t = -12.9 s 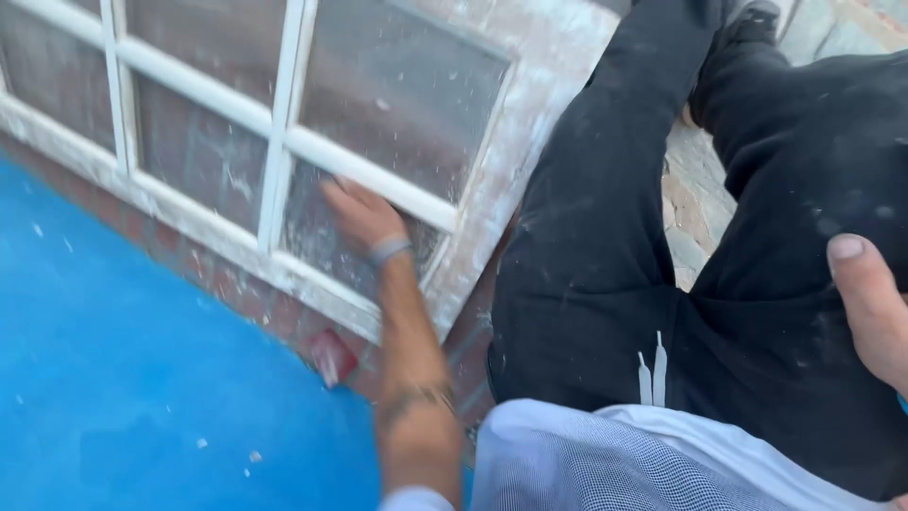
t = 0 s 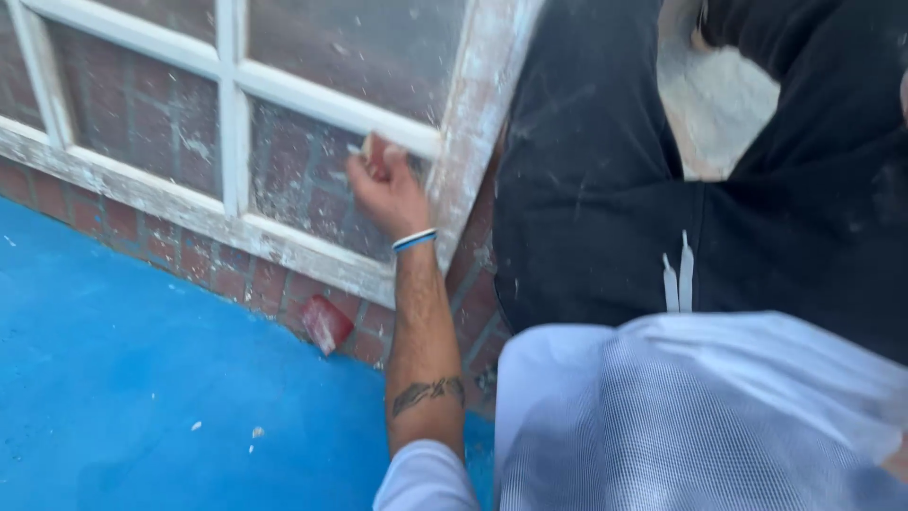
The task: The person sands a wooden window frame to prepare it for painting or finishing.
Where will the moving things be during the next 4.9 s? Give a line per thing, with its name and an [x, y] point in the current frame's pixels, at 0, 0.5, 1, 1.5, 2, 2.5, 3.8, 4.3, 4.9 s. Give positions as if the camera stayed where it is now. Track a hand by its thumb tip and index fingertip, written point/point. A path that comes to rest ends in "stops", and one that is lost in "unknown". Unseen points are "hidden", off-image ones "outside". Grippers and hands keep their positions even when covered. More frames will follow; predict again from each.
small folded piece of dark red sandpaper: [373, 152] [373, 145] [384, 168] [399, 174] [396, 160] [395, 148] [422, 166] [410, 148] [323, 123]
left hand: [399, 147]/[383, 154] [390, 142]/[382, 154] [398, 165]/[398, 188] [272, 244]/[250, 244] [273, 207]/[235, 214] [273, 208]/[242, 214] [272, 200]/[238, 208] stops

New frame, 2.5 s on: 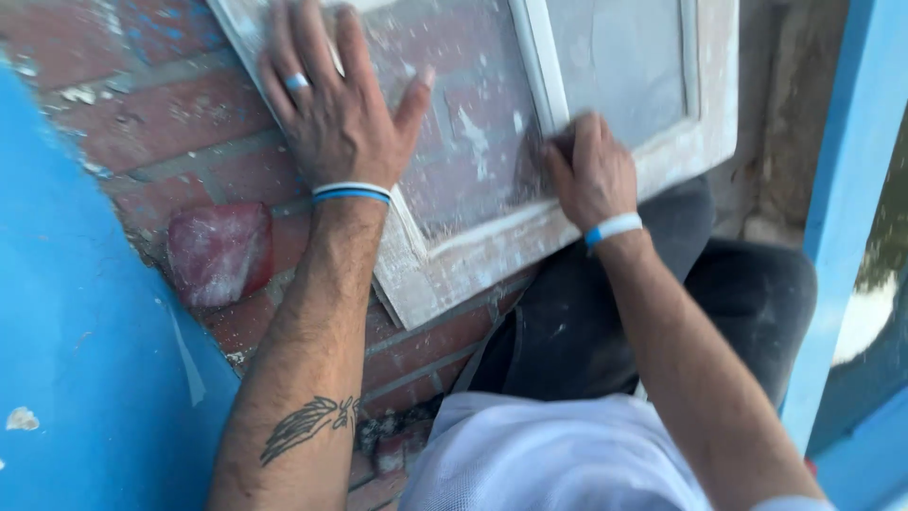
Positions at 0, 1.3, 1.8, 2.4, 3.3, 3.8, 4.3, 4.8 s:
small folded piece of dark red sandpaper: [562, 145] [570, 180] [564, 156] [540, 59] hidden hidden [562, 99] [533, 107]
right hand: [555, 146]/[574, 138] [557, 184]/[580, 177] [555, 156]/[567, 156] [530, 55]/[541, 66] [534, 38]/[544, 13] [530, 98]/[547, 102] [549, 92]/[560, 95] [527, 102]/[541, 106]

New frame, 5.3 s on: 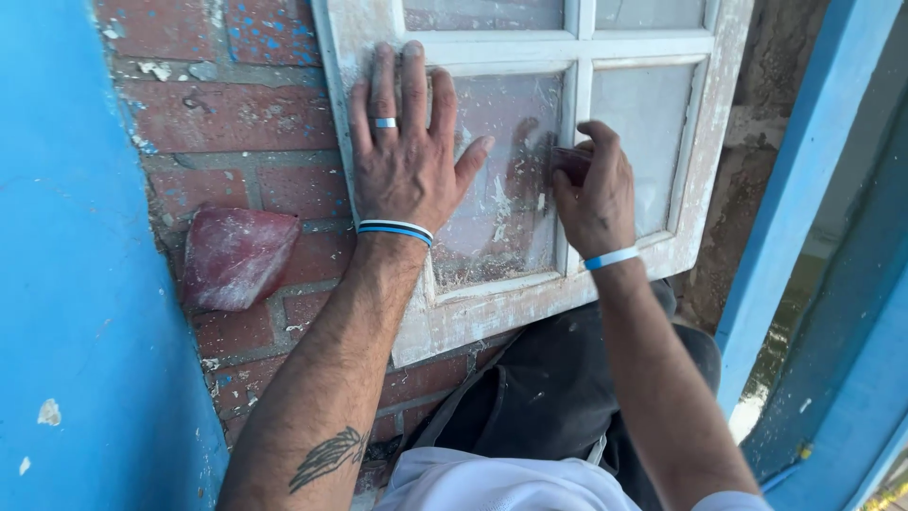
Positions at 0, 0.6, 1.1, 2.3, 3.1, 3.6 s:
small folded piece of dark red sandpaper: [570, 162] [569, 179] [577, 99] hidden [570, 183] hidden
right hand: [567, 175]/[585, 125] [567, 184]/[577, 177] [572, 90]/[581, 105] [570, 133]/[569, 141] [559, 170]/[573, 183] [554, 173]/[570, 173]

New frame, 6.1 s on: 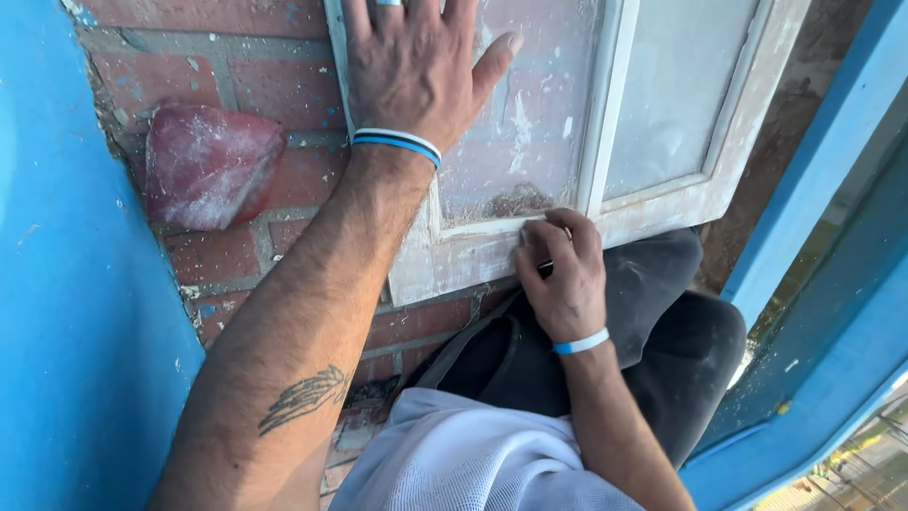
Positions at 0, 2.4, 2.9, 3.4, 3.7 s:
small folded piece of dark red sandpaper: [543, 250] hidden hidden hidden [772, 396]
right hand: [518, 256]/[530, 226] [505, 259]/[498, 223] [722, 376]/[742, 361] unknown

